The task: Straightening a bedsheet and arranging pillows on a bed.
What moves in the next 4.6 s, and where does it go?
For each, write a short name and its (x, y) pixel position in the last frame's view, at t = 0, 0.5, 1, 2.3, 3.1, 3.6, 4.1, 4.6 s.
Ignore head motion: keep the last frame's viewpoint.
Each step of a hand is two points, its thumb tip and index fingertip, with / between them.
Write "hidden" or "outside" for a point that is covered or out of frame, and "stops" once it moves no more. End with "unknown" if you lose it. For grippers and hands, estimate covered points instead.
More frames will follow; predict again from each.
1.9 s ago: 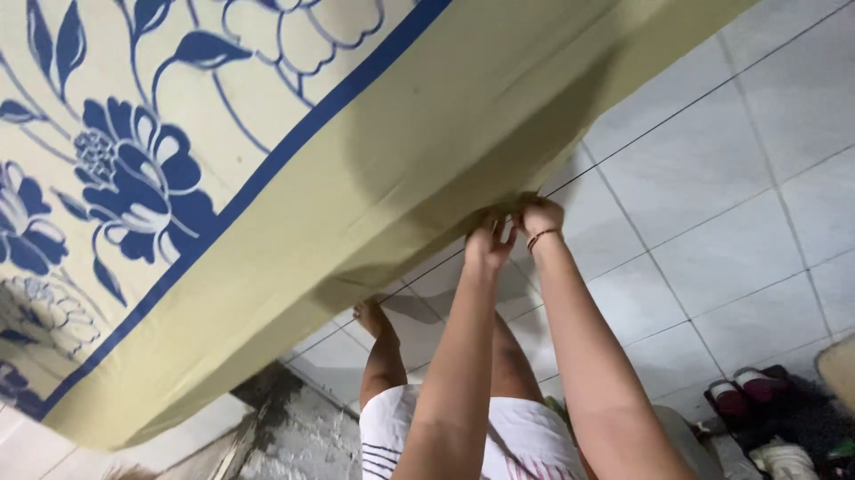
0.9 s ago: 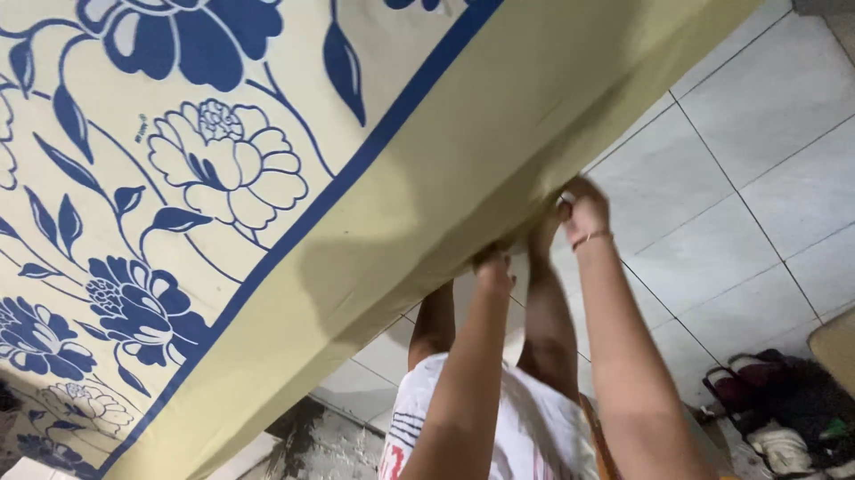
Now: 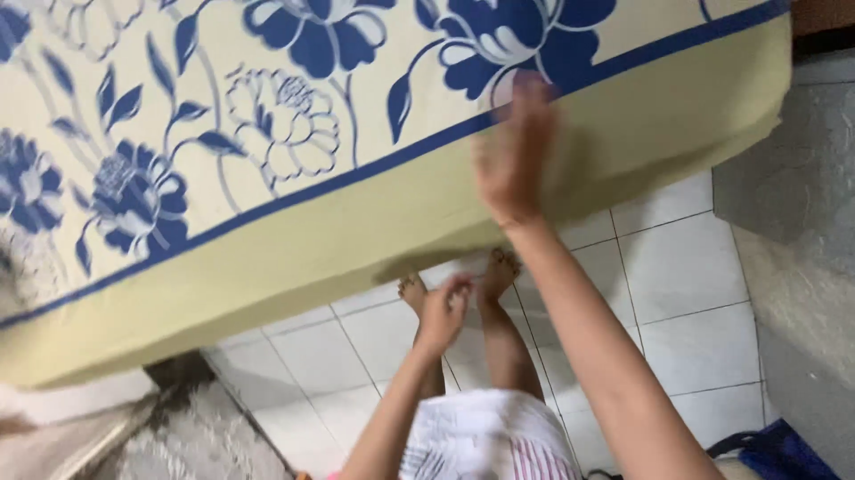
blue and beige floral bedsheet: (334, 140) (321, 130) (336, 136) (38, 234) stops
left hand: (462, 292)/(470, 278) (332, 180)/(299, 152) (450, 243)/(433, 207) outside outside unknown
right hand: (476, 138)/(518, 92) (592, 135)/(623, 94) (424, 209)/(422, 163) unknown

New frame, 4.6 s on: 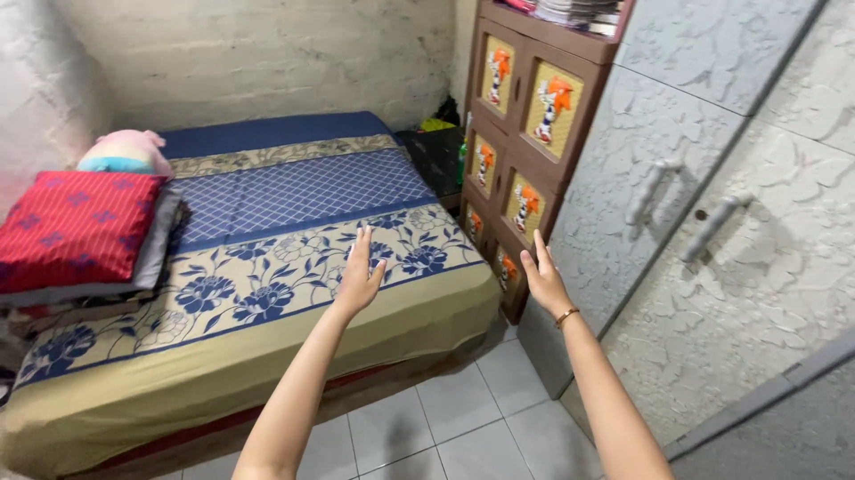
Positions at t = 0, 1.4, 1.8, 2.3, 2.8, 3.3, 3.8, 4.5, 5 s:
left hand: (384, 262)/(367, 227) outside (87, 325)/(41, 294) (246, 284)/(229, 247) (237, 282)/(219, 245) (86, 309)/(47, 277) outside outside (25, 314)/outside
right hand: (524, 254)/(537, 230) (199, 286)/(221, 248) (312, 273)/(338, 239) (445, 300)/(477, 273) (430, 292)/(461, 266) (307, 267)/(334, 236) (205, 266)/(231, 233) (173, 261)/(194, 228) (281, 242)/(306, 213)

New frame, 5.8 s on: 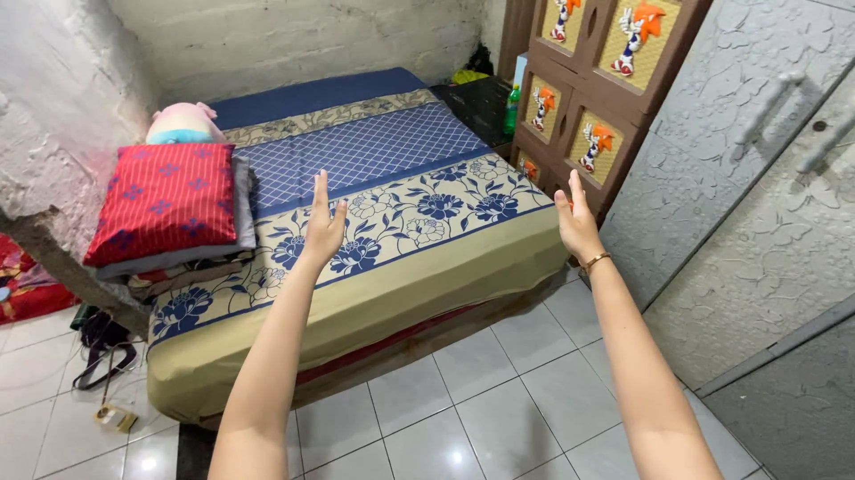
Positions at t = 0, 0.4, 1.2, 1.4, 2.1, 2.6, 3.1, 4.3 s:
left hand: (344, 202)/(321, 170) (333, 205)/(310, 173) (184, 264)/(141, 236) (147, 285)/(94, 259) (148, 283)/(98, 259) (270, 223)/(239, 193) (348, 196)/(325, 166) (356, 214)/(333, 186)
right hand: (556, 192)/(573, 169) (545, 188)/(561, 165) (416, 189)/(426, 163) (383, 194)/(391, 167) (381, 194)/(390, 165) (483, 183)/(495, 156) (556, 186)/(571, 161) (454, 180)/(466, 153)

